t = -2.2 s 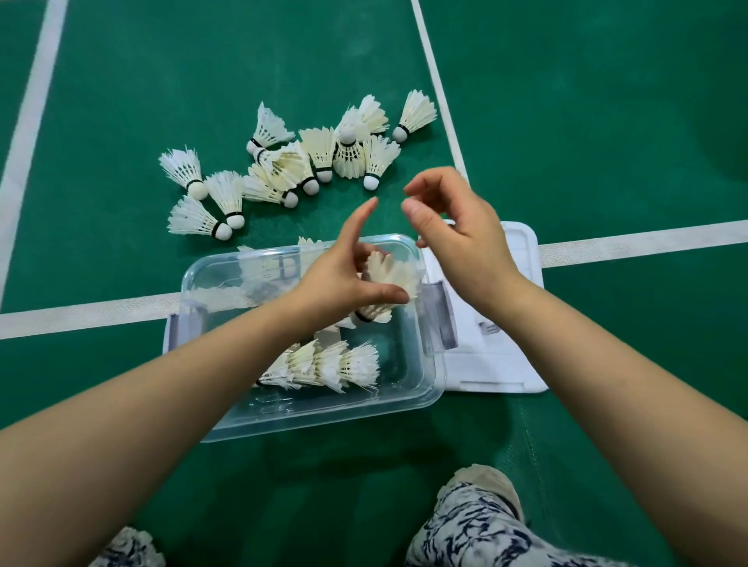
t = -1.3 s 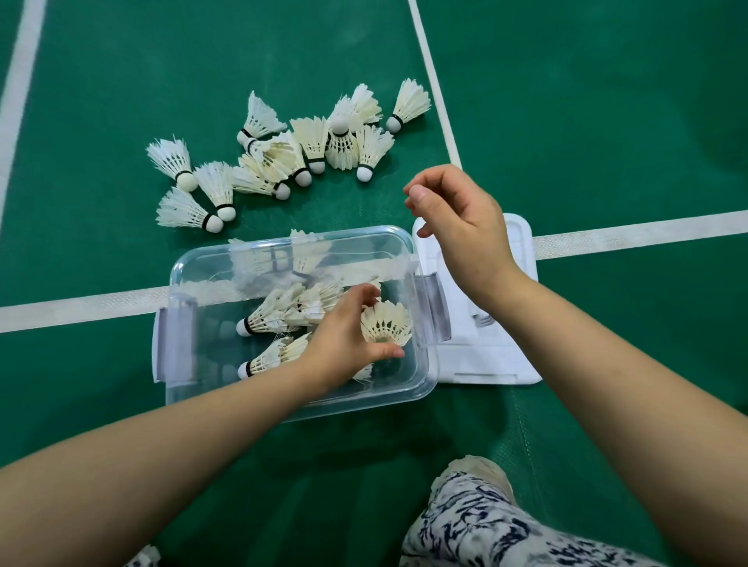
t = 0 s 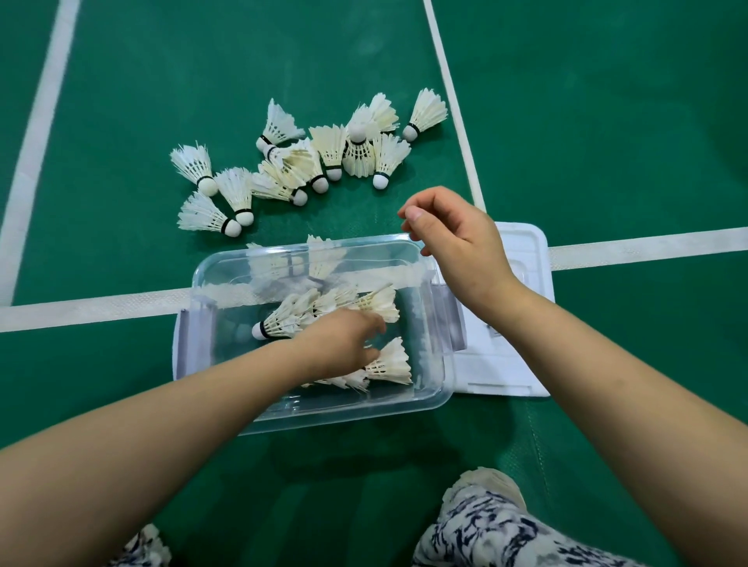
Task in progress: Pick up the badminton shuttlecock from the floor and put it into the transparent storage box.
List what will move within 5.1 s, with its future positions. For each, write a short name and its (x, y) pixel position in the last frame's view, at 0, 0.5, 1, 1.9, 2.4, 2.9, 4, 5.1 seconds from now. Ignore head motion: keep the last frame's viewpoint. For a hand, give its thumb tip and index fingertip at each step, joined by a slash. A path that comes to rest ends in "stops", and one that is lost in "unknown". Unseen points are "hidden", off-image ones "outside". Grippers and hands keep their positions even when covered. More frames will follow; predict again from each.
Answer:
bunch of white shuttlecocks: (306, 160) (306, 160) (295, 158) (290, 149) (296, 86) (328, 237) (326, 281) (321, 261)
left hand: (381, 346)/(387, 322) (298, 173)/(304, 184) (240, 187)/(251, 181) (283, 195)/(292, 182) (302, 183)/(296, 167) (322, 267)/(312, 215) (263, 338)/(285, 305) (308, 332)/(310, 293)
right hand: (408, 210)/(401, 219) (329, 162)/(328, 121) (283, 187)/(281, 129) (292, 126)/(306, 136) (292, 48)/(323, 86) (323, 225)/(347, 263) (321, 269)/(342, 298) (327, 259)/(323, 278)

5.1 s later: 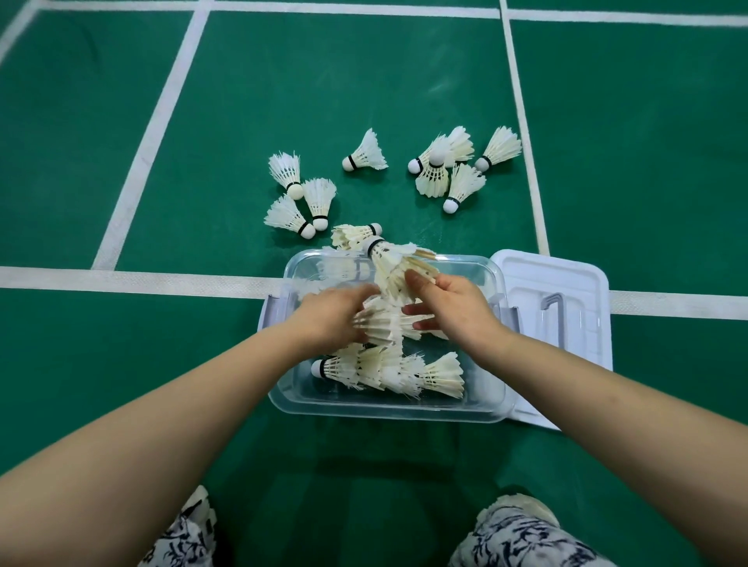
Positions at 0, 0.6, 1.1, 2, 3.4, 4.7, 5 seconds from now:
bunch of white shuttlecocks: (397, 269) (398, 271) (398, 272) (408, 302) (389, 326) (376, 341) (376, 341)
left hand: (370, 332)/(375, 297) (376, 349)/(389, 308) (382, 364)/(398, 311) (425, 337)/(424, 264) (415, 354)/(400, 268) (333, 244)/(322, 216) (333, 245)/(322, 215)
right hand: (405, 268)/(400, 284) (406, 273)/(403, 294) (405, 274)/(406, 300) (405, 299)/(413, 329) (433, 272)/(430, 267) (340, 252)/(324, 247) (340, 255)/(321, 250)

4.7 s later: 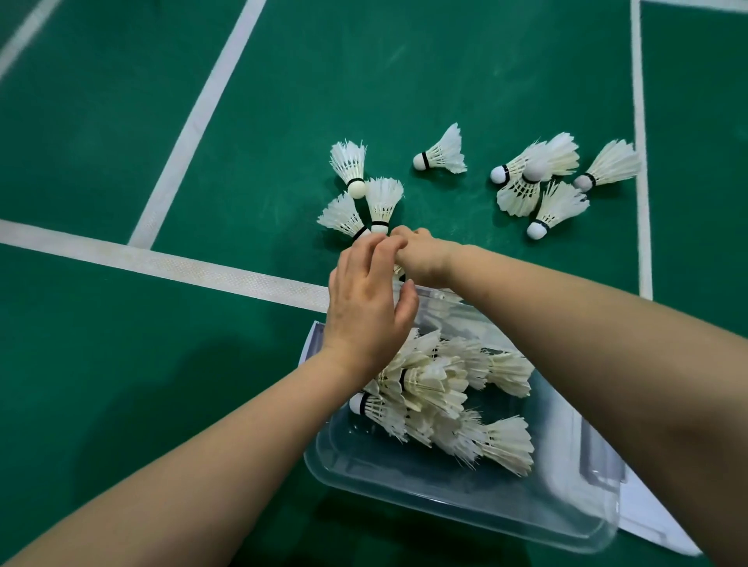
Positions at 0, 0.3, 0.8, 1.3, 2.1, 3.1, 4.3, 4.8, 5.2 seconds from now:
white feather shuttlecock: hidden hidden (402, 269) (440, 203) (581, 284) (601, 326) (573, 362) (531, 389) (527, 403)
white feather shuttlecock: hidden hidden hidden (403, 214) (515, 281) (468, 367) hidden hidden hidden
left hand: (408, 279)/(398, 240) (408, 280)/(399, 240) (406, 280)/(398, 239) (399, 277)/(389, 240) (556, 329)/(511, 268) (450, 388)/(444, 355) (565, 382)/(565, 312) (522, 405)/(540, 344) (519, 438)/(533, 359)
right hand: (401, 271)/(382, 260) (400, 274)/(377, 263) (400, 274)/(398, 271) (407, 229)/(416, 213) (524, 317)/(534, 270) (571, 337)/(589, 328) (586, 373)/(628, 306) (583, 364)/(617, 313) (600, 370)/(617, 316)

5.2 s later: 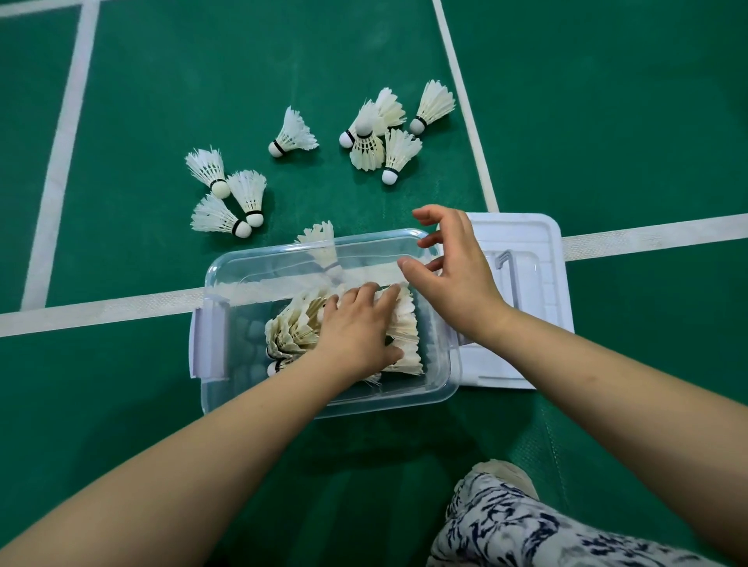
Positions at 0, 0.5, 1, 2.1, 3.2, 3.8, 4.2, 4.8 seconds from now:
bunch of white shuttlecocks: (379, 134) (379, 134) (379, 134) (371, 135) (363, 105) (330, 202) (334, 288) (378, 251)
left hand: (403, 343)/(396, 277) (325, 256)/(329, 250) (241, 217)/(249, 206) (308, 175)/(313, 174) (335, 195)/(342, 187) (286, 246)/(252, 161) (298, 306)/(307, 234) (254, 376)/(303, 333)
right hand: (401, 256)/(411, 213) (385, 185)/(379, 172) (347, 175)/(350, 151) (342, 144)/(367, 96) (343, 112)/(352, 89) (293, 240)/(305, 200) (310, 326)/(302, 289) (352, 265)/(359, 240)

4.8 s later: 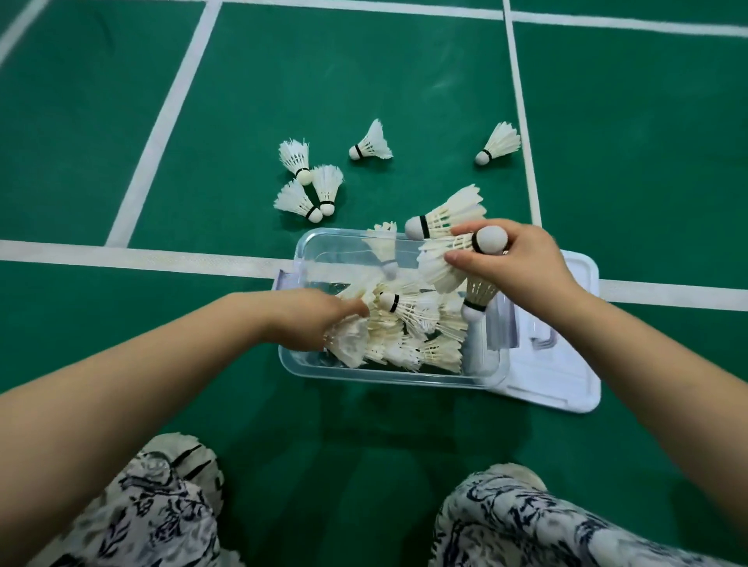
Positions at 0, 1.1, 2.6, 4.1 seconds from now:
bunch of white shuttlecocks: (458, 248) (420, 305) (448, 310) (438, 299)
left hand: (323, 336)/(367, 310) (402, 300)/(417, 230) (372, 339)/(384, 331) (425, 298)/(412, 252)
right hand: (443, 252)/(451, 234) (406, 319)/(403, 296) (428, 306)/(430, 286) (426, 293)/(426, 268)

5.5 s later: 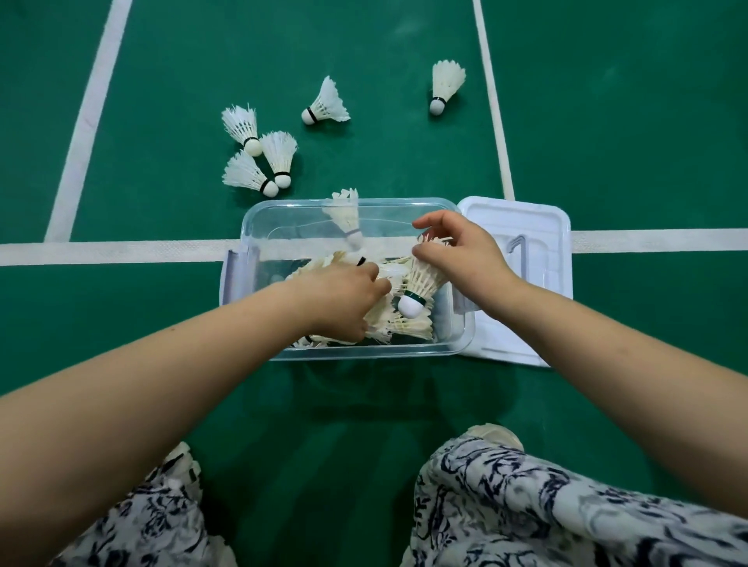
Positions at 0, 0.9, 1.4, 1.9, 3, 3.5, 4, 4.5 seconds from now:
bunch of white shuttlecocks: (423, 278) (409, 267) (427, 274) (408, 318) (392, 315) stops
left hand: (367, 322)/(381, 291) (436, 272)/(431, 207) (439, 300)/(436, 243) (398, 332)/(421, 289) (325, 254)/(355, 208) (68, 268)/(151, 183) (95, 115)/(146, 113) (188, 88)/(194, 72)
right hand: (415, 246)/(410, 225) (407, 230)/(413, 199) (443, 201)/(449, 184) (441, 213)/(442, 199) (387, 193)/(362, 173) (218, 186)/(203, 179) (193, 87)/(196, 100) (215, 111)/(231, 99)

